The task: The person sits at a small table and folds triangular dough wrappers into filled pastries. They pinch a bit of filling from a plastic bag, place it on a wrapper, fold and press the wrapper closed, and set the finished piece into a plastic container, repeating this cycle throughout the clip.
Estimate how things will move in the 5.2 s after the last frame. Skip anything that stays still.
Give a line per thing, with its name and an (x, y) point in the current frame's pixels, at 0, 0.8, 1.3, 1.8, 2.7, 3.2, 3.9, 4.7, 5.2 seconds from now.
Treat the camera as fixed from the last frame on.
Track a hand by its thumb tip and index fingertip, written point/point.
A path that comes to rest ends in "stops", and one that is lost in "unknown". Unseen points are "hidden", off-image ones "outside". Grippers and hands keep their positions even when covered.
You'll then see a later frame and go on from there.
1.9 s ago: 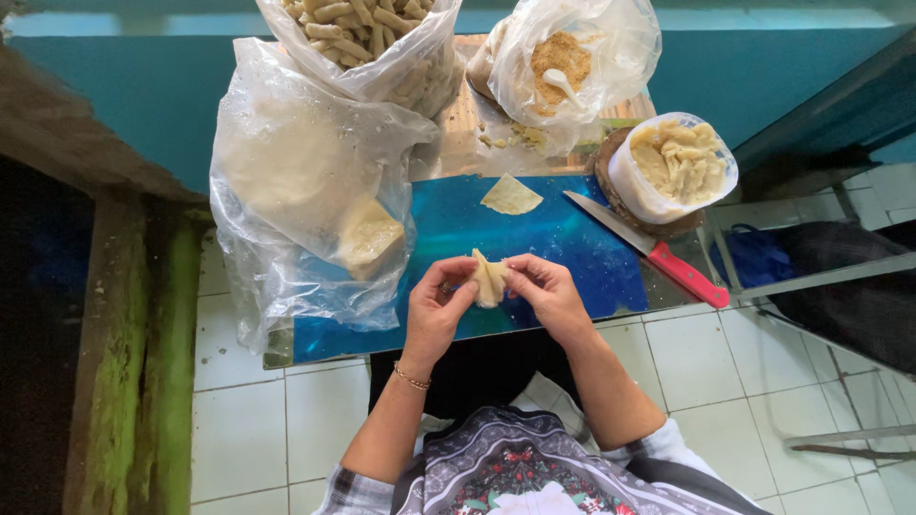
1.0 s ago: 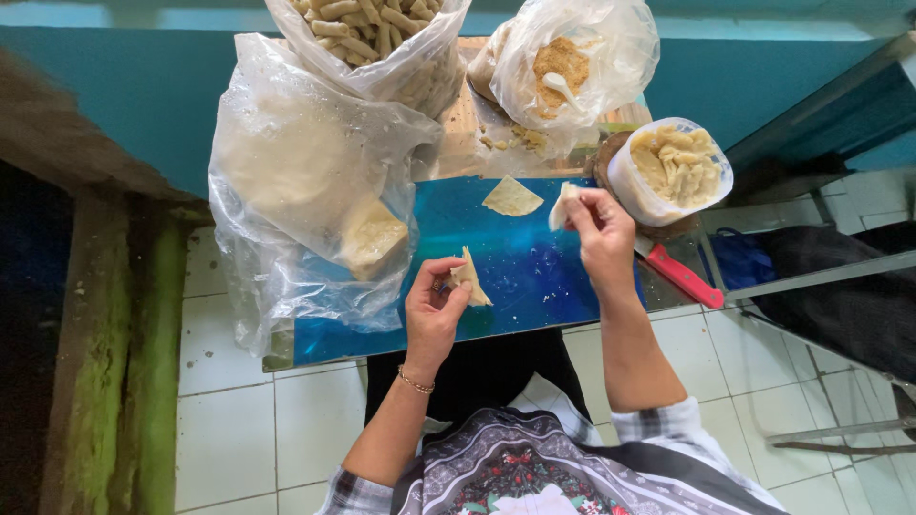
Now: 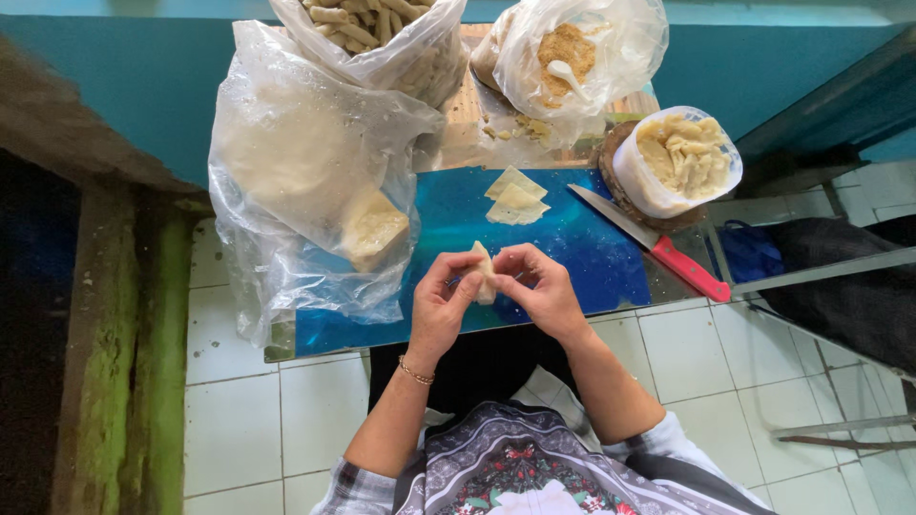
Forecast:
small stack of triangular dough wrappers: (484, 273) (472, 272) (476, 268) (480, 272) (471, 278) (465, 279) (491, 293) (474, 285) (466, 287)
triangular dough wrapper: hidden hidden hidden hidden hidden hidden hidden (571, 250) (524, 266)
left hand: (478, 276)/(479, 259) (470, 276)/(466, 262) (475, 278)/(473, 259) (483, 286)/(478, 261) (457, 278)/(452, 268) (461, 281)/(455, 270) (485, 290)/(482, 272) (464, 288)/(458, 269) (466, 290)/(460, 270)
right hand: (496, 280)/(497, 265) (511, 252)/(513, 220) (494, 294)/(497, 273) (501, 284)/(494, 278) (564, 254)/(557, 250) (510, 268)/(510, 259) (511, 291)/(506, 283) (594, 248)/(596, 244) (510, 288)/(519, 277)

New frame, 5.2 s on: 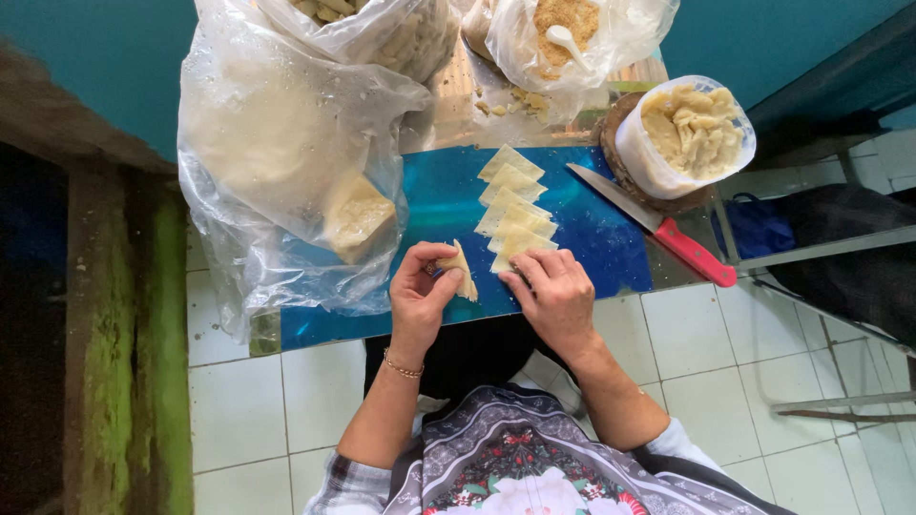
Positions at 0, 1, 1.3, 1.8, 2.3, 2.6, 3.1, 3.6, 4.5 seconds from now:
small stack of triangular dough wrappers: (459, 272) (454, 271) (458, 273) (468, 275) (503, 304) (517, 304) (504, 327) (485, 325) (518, 335)
triangular dough wrapper: hidden (580, 259) (518, 266) (512, 272) (518, 266) stops
triangular dough wrapper: hidden hidden hidden hidden hidden hidden hidden (551, 306) (524, 283)
left hand: (459, 274)/(452, 255) (454, 277)/(450, 258) (454, 276)/(450, 257) (464, 278)/(462, 257) (483, 313)/(481, 289) (493, 324)/(494, 318) (494, 327)/(497, 325) (448, 324)/(451, 320) (505, 336)/(498, 331)
right hand: (506, 272)/(514, 260) (593, 249)/(595, 242) (516, 291)/(519, 276) (523, 281)/(519, 271) (527, 293)/(527, 279) (544, 291)/(544, 282) (515, 329)/(514, 321) (584, 293)/(577, 288) (542, 316)/(526, 300)

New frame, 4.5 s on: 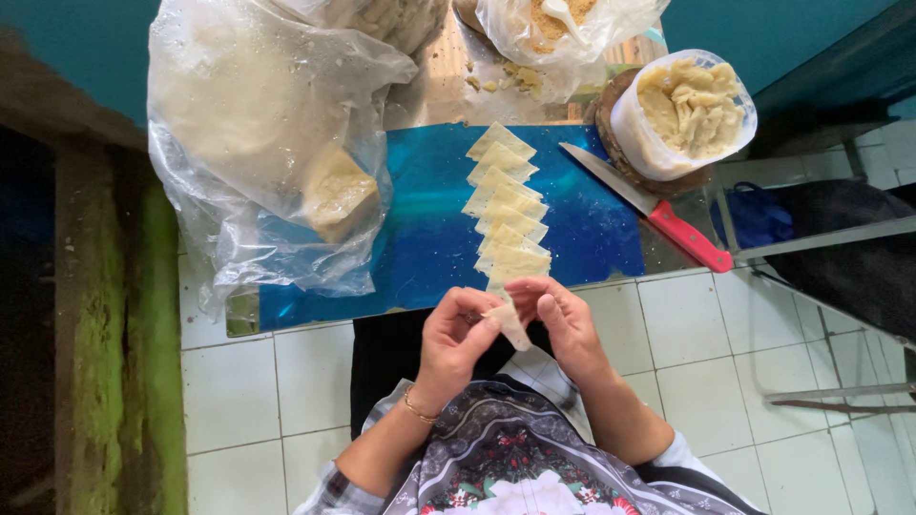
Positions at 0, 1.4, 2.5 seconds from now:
small stack of triangular dough wrappers: (507, 319) (517, 281) (541, 300)
left hand: (493, 321)/(486, 314) (499, 304)/(499, 292) (485, 297)/(490, 273)
right hand: (533, 301)/(517, 284) (529, 253)/(523, 234) (561, 291)/(559, 279)

